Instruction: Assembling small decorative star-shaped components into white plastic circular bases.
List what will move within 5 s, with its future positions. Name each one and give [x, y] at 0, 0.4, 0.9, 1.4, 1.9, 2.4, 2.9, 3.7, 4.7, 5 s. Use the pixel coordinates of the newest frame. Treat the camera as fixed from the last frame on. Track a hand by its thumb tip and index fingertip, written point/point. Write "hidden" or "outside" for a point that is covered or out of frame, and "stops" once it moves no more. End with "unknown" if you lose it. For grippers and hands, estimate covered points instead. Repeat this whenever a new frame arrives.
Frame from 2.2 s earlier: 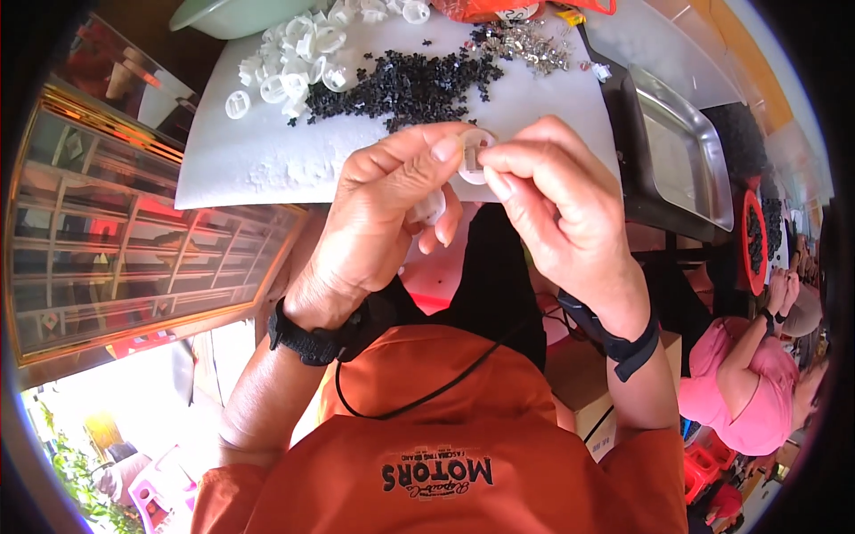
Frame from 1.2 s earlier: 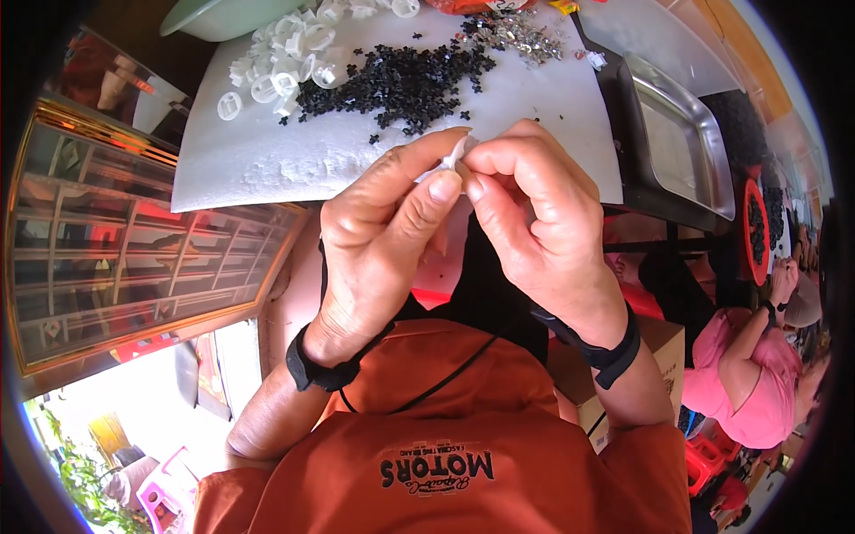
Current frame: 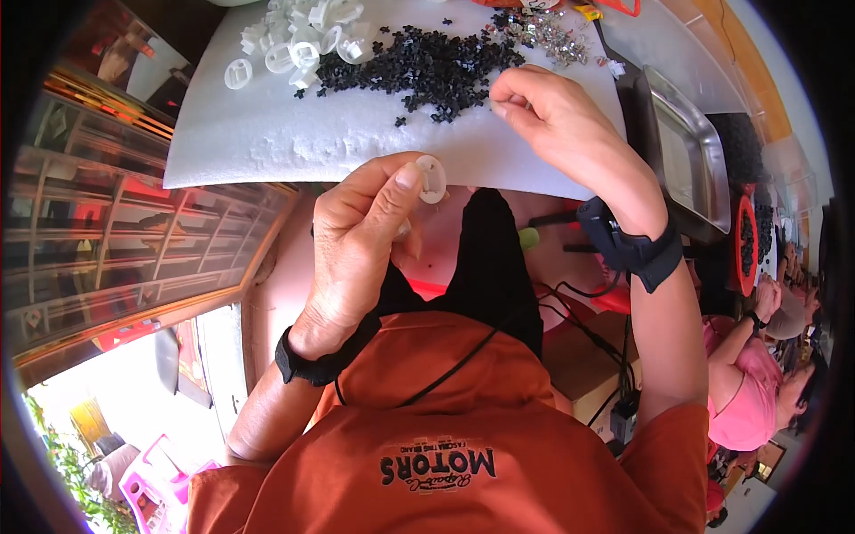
white plastic circular base: [429, 179] [415, 164] [415, 149] [467, 105] [501, 158] [496, 176] [513, 184] [511, 186] [508, 196] [503, 200]
white plastic circular base: [402, 230] [388, 217] [384, 206] [432, 152] [458, 196] [455, 211] [466, 213] [469, 218] [469, 229] [463, 234]
small black star-shaped piece: hidden hidden hidden hidden [515, 149] [512, 157] [510, 166] [503, 179] [505, 185] [539, 172]
left hand: [408, 165]/[435, 169] [390, 149]/[418, 152] [387, 134]/[415, 135] [445, 81]/[469, 113] [478, 103]/[499, 165] [475, 118]/[500, 177] [499, 114]/[514, 188] [503, 148]/[520, 167] [498, 183]/[515, 179] [496, 185]/[508, 196]
right hand: [508, 104]/[508, 97] [508, 106]/[517, 101] [507, 110]/[514, 106] [517, 114]/[519, 108] [534, 140]/[524, 151] [520, 153]/[520, 154] [522, 159]/[527, 150] [525, 181]/[529, 213] [523, 192]/[542, 210] [517, 198]/[531, 214]

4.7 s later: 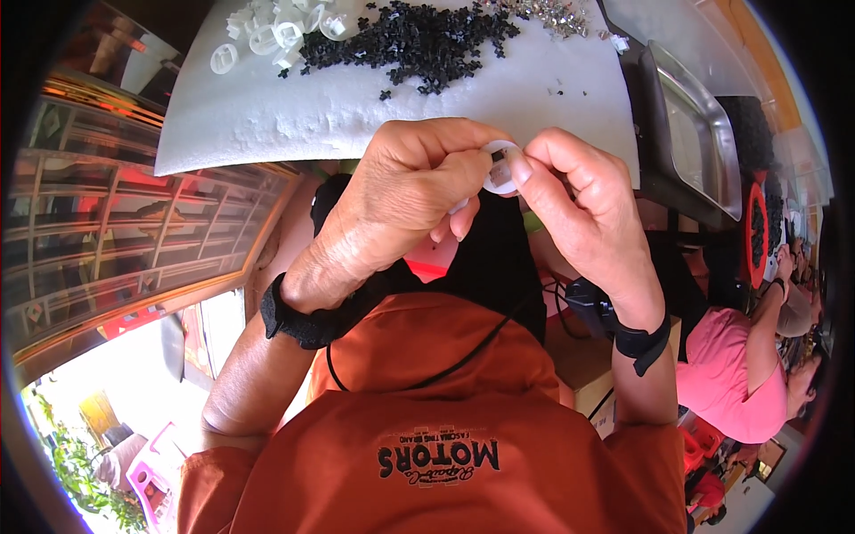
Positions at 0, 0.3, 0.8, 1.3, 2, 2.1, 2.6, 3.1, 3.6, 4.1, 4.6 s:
white plastic circular base: [501, 168] [495, 173] [601, 130] hidden hidden hidden hidden hidden hidden hidden hidden
white plastic circular base: [458, 204] [451, 210] [447, 202] [428, 154] [467, 140] [463, 146] [475, 123] [468, 73] [481, 88] stops
small black star-shaped piece: [497, 156] [535, 142] [596, 122] hidden hidden hidden hidden hidden hidden hidden hidden
left hand: [489, 153]/[509, 151] [487, 156]/[502, 168] [465, 131]/[492, 143] [381, 73]/[466, 102] [455, 136]/[480, 109] [446, 126]/[476, 115] [454, 133]/[475, 101] [451, 73]/[479, 67] [473, 86]/[489, 83] stops
right hand: [517, 163]/[539, 184] [511, 171]/[527, 189] [621, 115]/[624, 143] [587, 97]/[584, 53] [475, 123]/[484, 148] [481, 121]/[491, 147] [502, 117]/[499, 157] [568, 87]/[561, 106] [576, 48]/[580, 41] [571, 45]/[566, 39] [573, 40]/[576, 36]

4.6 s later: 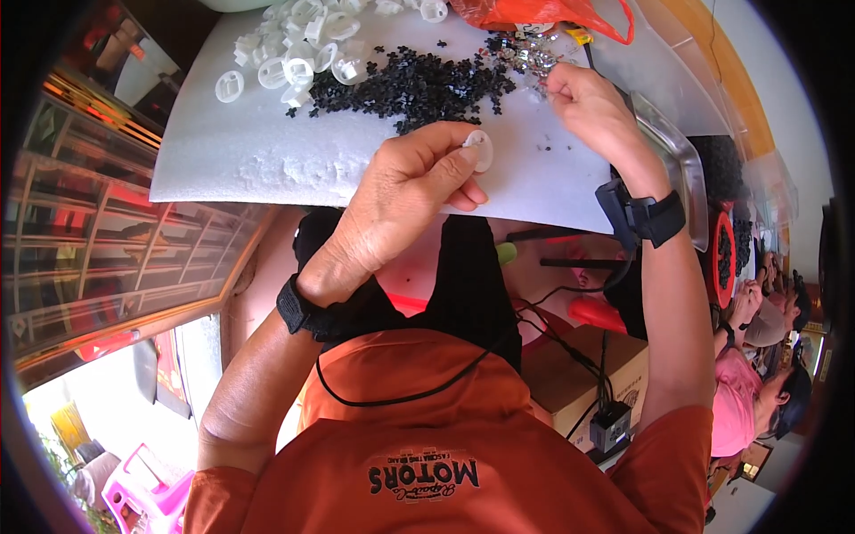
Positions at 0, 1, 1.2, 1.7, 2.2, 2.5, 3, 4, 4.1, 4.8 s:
right hand: [559, 93]/[562, 90] [542, 109]/[541, 106] [543, 103]/[543, 99] [544, 107]/[537, 93] [538, 106]/[535, 97] [533, 109]/[532, 105] stops

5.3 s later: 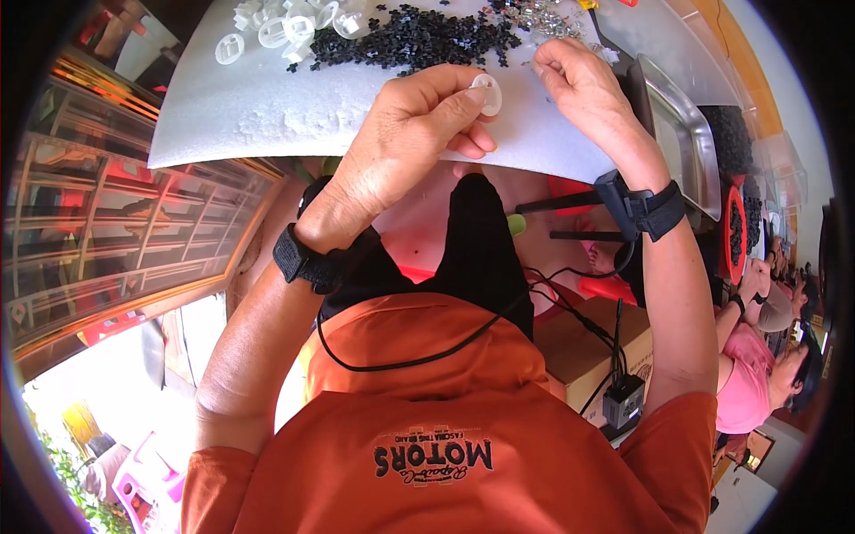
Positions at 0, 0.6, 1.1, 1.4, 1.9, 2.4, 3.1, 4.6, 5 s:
small silver metal piece: hidden hidden hidden hidden hidden [531, 75] [528, 75] [532, 53] [524, 58]

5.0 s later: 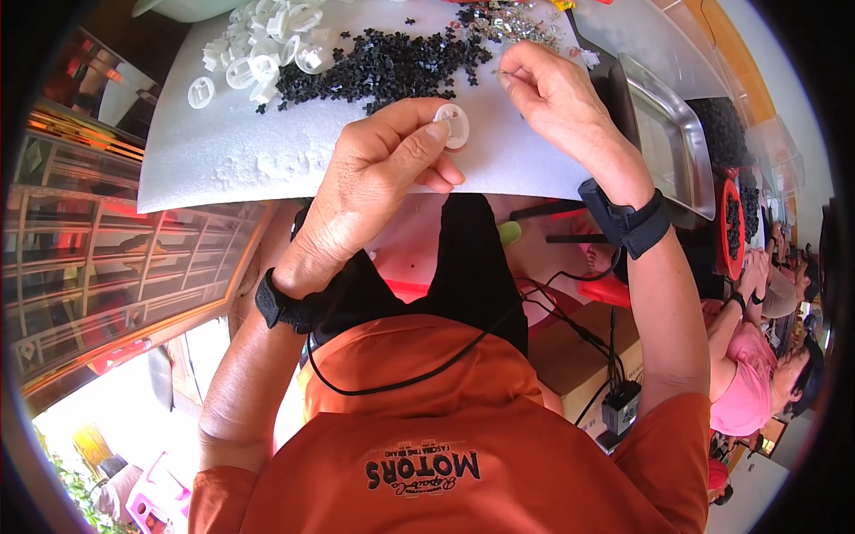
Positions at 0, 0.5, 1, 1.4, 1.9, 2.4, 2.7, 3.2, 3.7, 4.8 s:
small silver metal piece: [498, 72] [499, 75] [496, 79] [505, 76] [509, 86] [488, 95] [469, 103] [455, 109] [459, 114] hidden
left hand: [441, 124]/[457, 115] [440, 121]/[458, 118] [429, 116]/[453, 114] [433, 118]/[455, 118] [436, 117]/[457, 125] [429, 110]/[453, 115] [420, 100]/[451, 115] [430, 103]/[455, 110] stops
right hand: [512, 80]/[511, 71] [511, 79]/[515, 75] [507, 86]/[509, 78] [516, 83]/[521, 78] [520, 90]/[529, 85] [520, 91]/[526, 89] [492, 106]/[503, 106] [475, 121]/[486, 119] [483, 123]/[480, 118] [477, 147]/[469, 139]

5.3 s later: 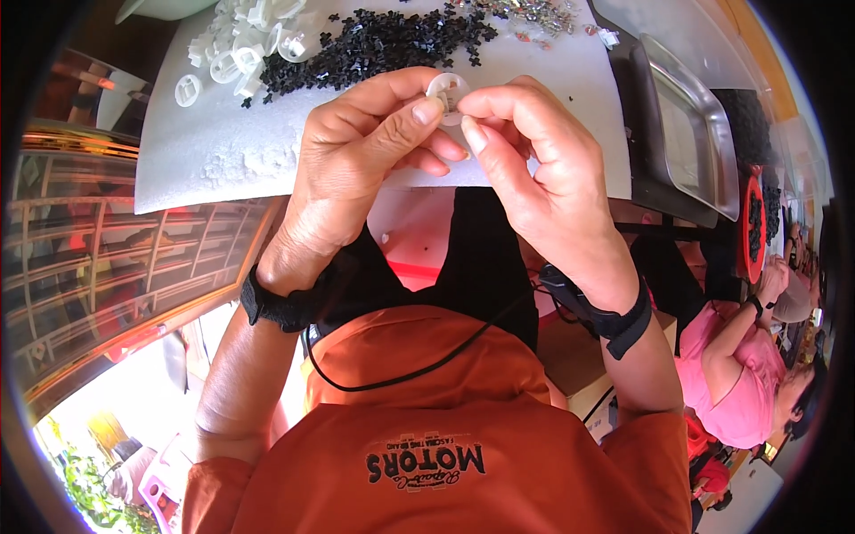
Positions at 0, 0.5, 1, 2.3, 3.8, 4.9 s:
white plastic circular base: [448, 97] [450, 108] [450, 111] [457, 123] [458, 126] [432, 96]
left hand: [432, 103]/[452, 87] [449, 121]/[459, 96] [452, 133]/[457, 100] [449, 121]/[460, 112] [458, 122]/[464, 120] [404, 84]/[439, 84]
right hand: [484, 134]/[477, 113] [468, 128]/[479, 118] [471, 130]/[465, 118] [535, 27]/[519, 10] [485, 12]/outside [513, 55]/[495, 49]

